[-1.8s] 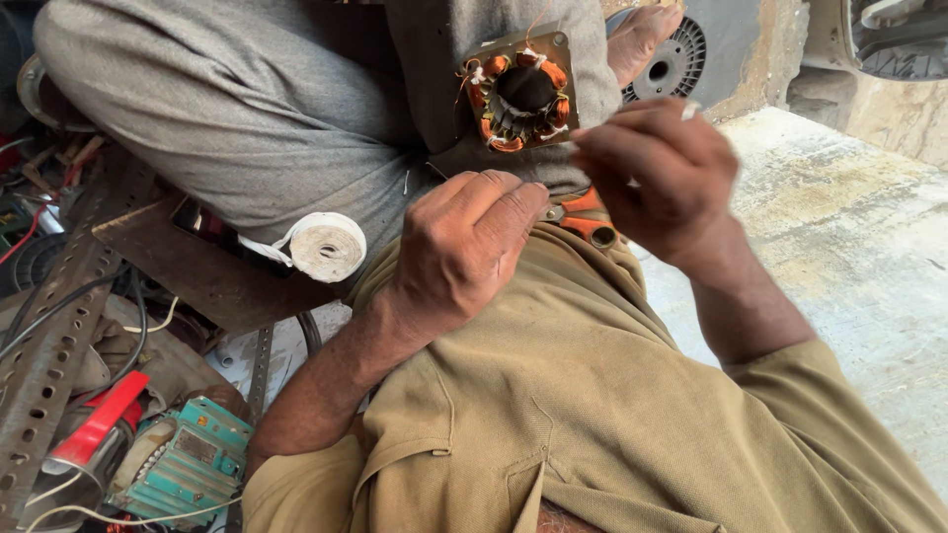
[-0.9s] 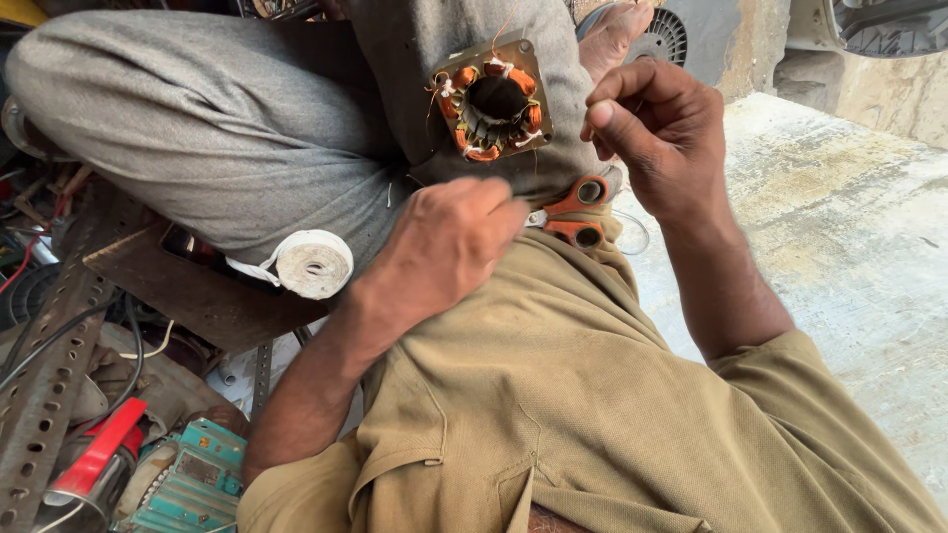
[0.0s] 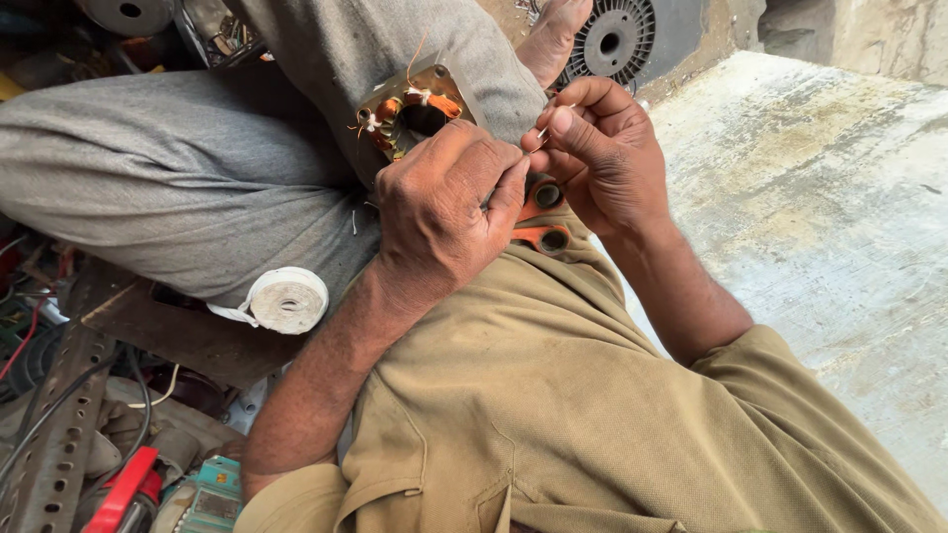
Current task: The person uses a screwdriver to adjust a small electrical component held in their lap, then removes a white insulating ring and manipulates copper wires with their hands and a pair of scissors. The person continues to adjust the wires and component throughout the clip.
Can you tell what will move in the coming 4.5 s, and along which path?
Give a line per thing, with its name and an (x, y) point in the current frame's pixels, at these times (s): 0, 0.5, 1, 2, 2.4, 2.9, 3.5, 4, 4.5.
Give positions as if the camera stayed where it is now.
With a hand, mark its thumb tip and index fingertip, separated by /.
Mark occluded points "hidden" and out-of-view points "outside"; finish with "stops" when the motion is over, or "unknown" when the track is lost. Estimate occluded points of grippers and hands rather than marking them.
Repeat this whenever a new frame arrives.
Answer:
thin white insulating sleeve: (548, 129) (559, 125) (562, 121) (554, 138) (548, 136) (554, 140) (542, 150) (554, 145) (542, 149)
left hand: (523, 161)/(509, 162) (520, 166)/(507, 168) (521, 166)/(511, 166) (526, 166)/(512, 163) (513, 159)/(504, 150) (503, 170)/(506, 147) stops
right hand: (562, 114)/(565, 104) (569, 117)/(574, 102) (573, 117)/(580, 100) (561, 139)/(566, 119) (549, 144)/(562, 122) (543, 152)/(553, 129) (528, 163)/(539, 146) (542, 157)/(554, 139) (537, 159)/(542, 129)

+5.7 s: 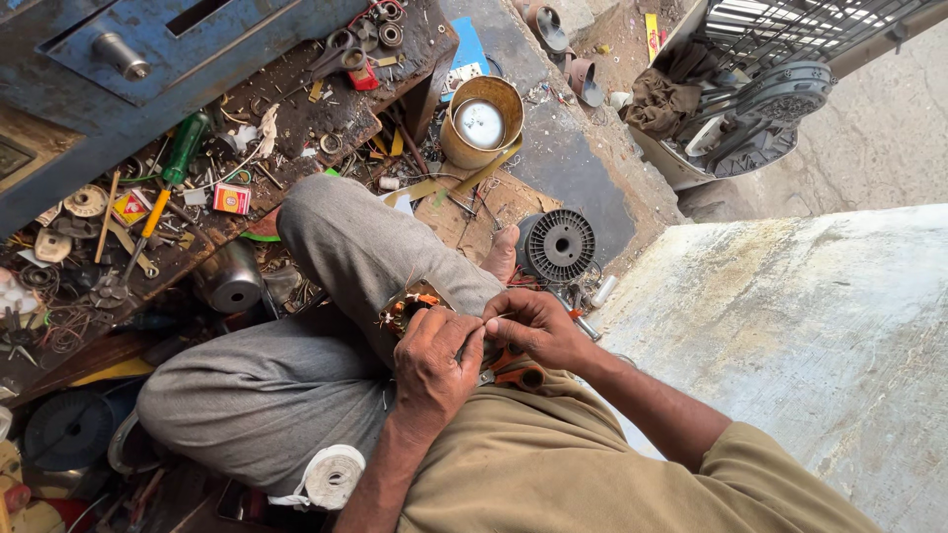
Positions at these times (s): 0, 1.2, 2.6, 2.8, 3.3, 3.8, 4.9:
thin white insulating sleeve: (493, 318) (477, 321) (497, 337) stops
left hand: (482, 333)/(476, 323) (466, 329)/(469, 305) (484, 347)/(479, 336) (484, 347)/(477, 336) (485, 341)/(482, 328) (477, 342)/(469, 334) (480, 341)/(472, 334)

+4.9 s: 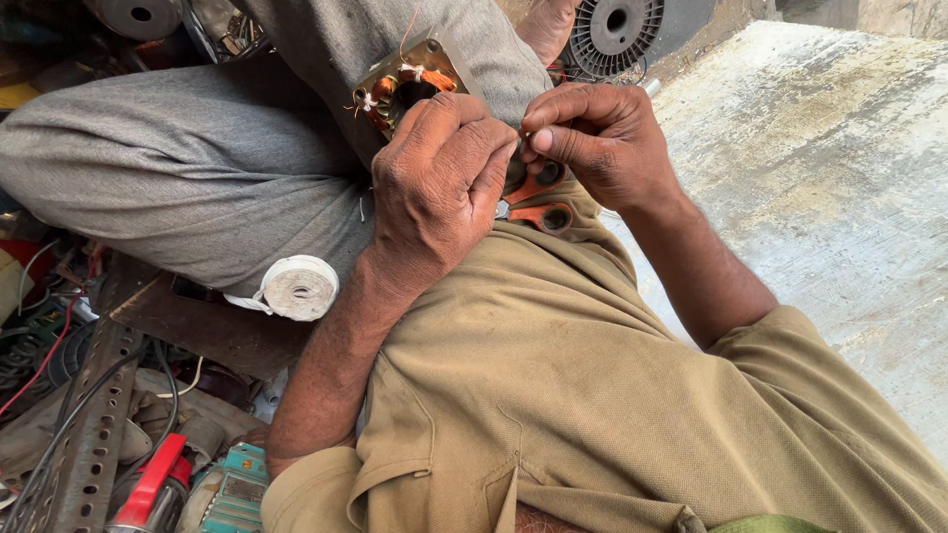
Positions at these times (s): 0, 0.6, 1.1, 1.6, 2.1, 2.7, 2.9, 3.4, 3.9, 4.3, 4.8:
thin white insulating sleeve: (530, 133) (532, 125) (524, 122) (528, 119) (534, 108) (528, 117) (528, 117) (522, 121) (541, 124) (524, 129) (519, 127)
left hand: (512, 145)/(506, 133) (501, 145)/(492, 120) (490, 140)/(481, 131) (497, 145)/(485, 138) (499, 138)/(485, 133) (496, 143)/(491, 134) (495, 136)/(490, 131) (501, 141)/(492, 133) (503, 142)/(503, 137) (507, 141)/(501, 133) (496, 136)/(486, 133)
right hand: (541, 139)/(535, 123) (537, 136)/(531, 116) (522, 135)/(520, 116) (521, 134)/(519, 117) (529, 121)/(535, 100) (526, 128)/(529, 109) (522, 129)/(524, 112) (521, 132)/(518, 118) (538, 130)/(538, 131) (526, 136)/(522, 126) (521, 132)/(515, 121)

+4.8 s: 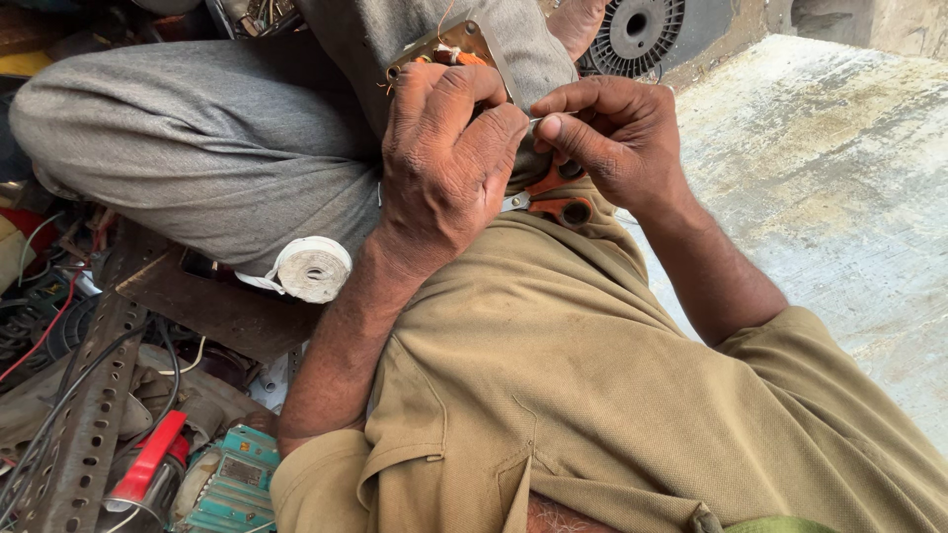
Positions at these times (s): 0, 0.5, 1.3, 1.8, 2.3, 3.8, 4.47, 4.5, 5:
thin white insulating sleeve: (545, 118) (540, 116) (559, 113) (556, 118) (558, 113) hidden hidden hidden (628, 168)
left hand: (526, 124)/(517, 120) (529, 129)/(520, 122) (523, 130)/(530, 112) (526, 135)/(525, 125) (524, 135)/(522, 120) (525, 137)/(526, 123) (539, 199)/(522, 176) (548, 207)/(532, 181) (524, 190)/(538, 165)
right hand: (548, 124)/(542, 112) (543, 121)/(531, 112) (553, 124)/(546, 124) (555, 125)/(546, 120) (553, 130)/(550, 98) (565, 117)/(565, 125) (601, 172)/(591, 167) (591, 193)/(585, 184) (597, 176)/(602, 170)

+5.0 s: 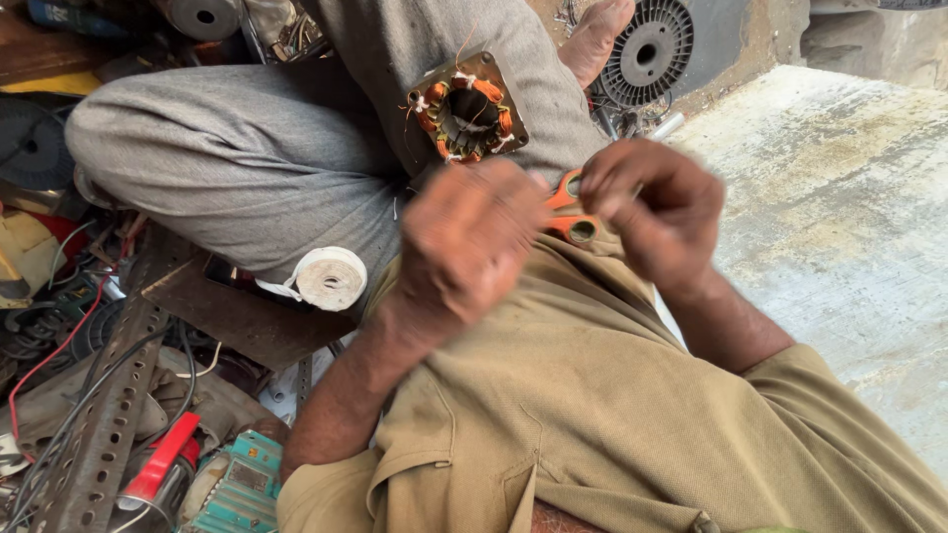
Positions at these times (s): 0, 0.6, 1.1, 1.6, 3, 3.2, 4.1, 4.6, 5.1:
thin white insulating sleeve: (634, 192) (558, 156) (588, 113) (581, 127) (578, 131) (577, 132) (568, 133) (577, 124) (576, 124)
left hand: (534, 210)/(548, 188) (526, 167)/(534, 144) (541, 161)/(537, 149) (547, 155)/(542, 147) (547, 155)/(539, 150) (545, 157)/(537, 152) (543, 159)/(531, 147) (540, 156)/(536, 144) (543, 151)/(535, 150)
right hand: (603, 198)/(609, 194) (551, 170)/(554, 154) (586, 118)/(579, 114) (587, 128)/(577, 119) (586, 133)/(575, 123) (586, 135)/(573, 126) (572, 134)/(561, 127) (583, 126)/(570, 117) (584, 125)/(570, 114)

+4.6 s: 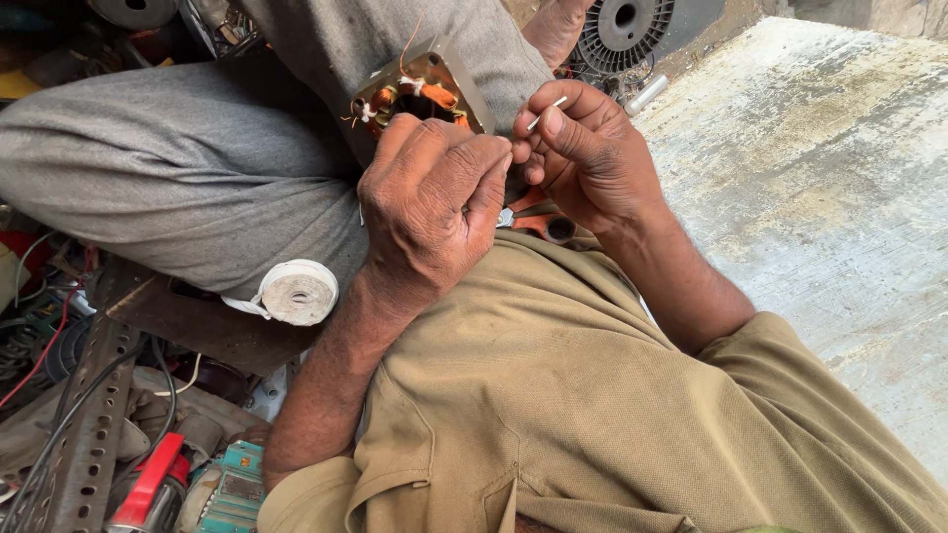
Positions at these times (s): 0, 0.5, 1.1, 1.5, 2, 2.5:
thin white insulating sleeve: (547, 113) (545, 113) (545, 115) (544, 118) (541, 122) (526, 130)
right hand: (553, 115)/(539, 105) (554, 114)/(539, 102) (553, 118)/(541, 105) (551, 123)/(540, 110) (546, 126)/(537, 112) (538, 131)/(540, 112)

